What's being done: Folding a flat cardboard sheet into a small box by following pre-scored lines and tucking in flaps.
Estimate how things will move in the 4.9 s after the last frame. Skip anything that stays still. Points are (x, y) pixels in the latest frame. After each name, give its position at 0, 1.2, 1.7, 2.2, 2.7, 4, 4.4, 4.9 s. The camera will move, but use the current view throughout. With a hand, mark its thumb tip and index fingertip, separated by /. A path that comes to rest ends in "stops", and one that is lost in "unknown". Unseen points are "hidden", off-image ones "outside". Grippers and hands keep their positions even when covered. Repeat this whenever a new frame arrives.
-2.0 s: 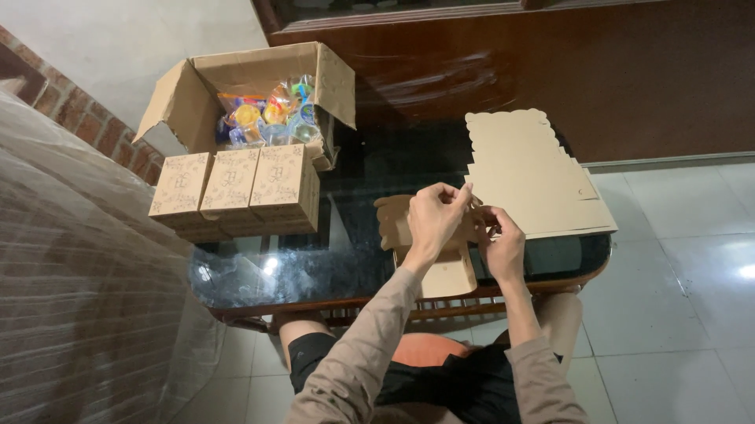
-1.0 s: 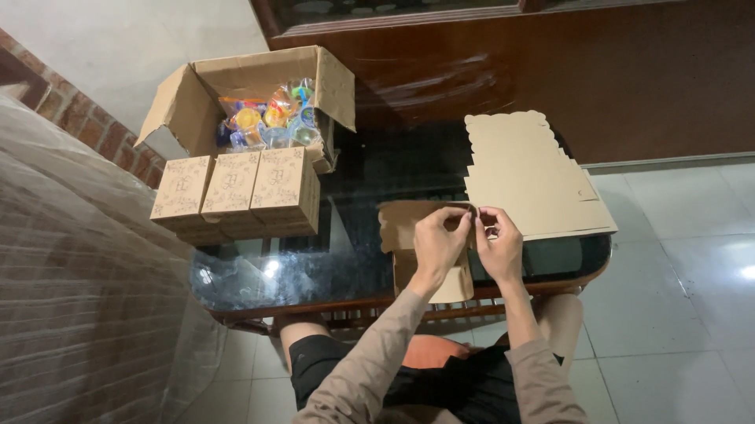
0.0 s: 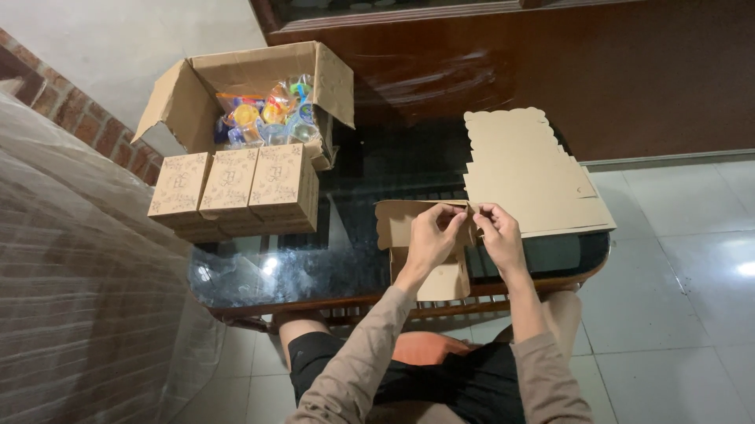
left hand: (465, 215)/(464, 212) (468, 216)/(466, 208) (463, 212)/(465, 207) (464, 210)/(465, 207) (459, 216)/(462, 206) (383, 207)/(380, 199) (388, 204)/(389, 198) (387, 209)/(391, 197)
right hand: (476, 215)/(472, 211) (472, 212)/(469, 212) (472, 211)/(470, 210) (467, 211)/(466, 210) (458, 211)/(466, 206) (376, 210)/(385, 221) (376, 197)/(386, 206) (385, 196)/(387, 205)

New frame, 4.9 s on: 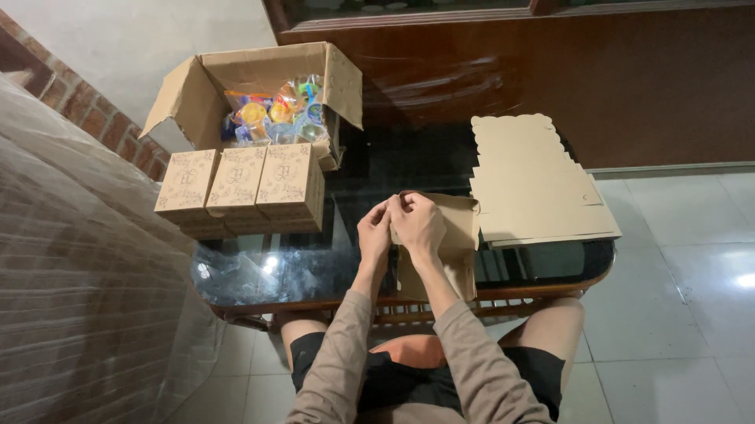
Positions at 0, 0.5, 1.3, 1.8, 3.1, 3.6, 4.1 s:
right hand: (393, 196)/(394, 206) (405, 207)/(406, 207) (404, 207)/(402, 206) (410, 209)/(407, 211) (416, 205)/(410, 207) (415, 212)/(408, 210) (410, 208)/(401, 208)

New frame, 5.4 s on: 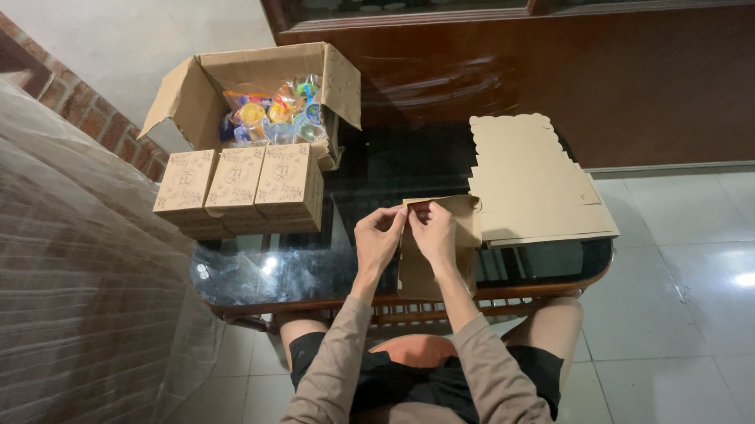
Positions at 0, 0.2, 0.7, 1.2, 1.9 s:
small brown cardboard box with scalloped lid: (439, 246) (445, 240) (431, 241) (435, 241) (433, 262)
left hand: (407, 211)/(406, 209) (407, 212)/(395, 208) (393, 214)/(400, 196) (397, 218)/(406, 197) (406, 292)/(403, 255)
right hand: (408, 211)/(410, 210) (405, 213)/(412, 211) (462, 207)/(481, 184) (483, 226)/(465, 204) (458, 290)/(453, 255)

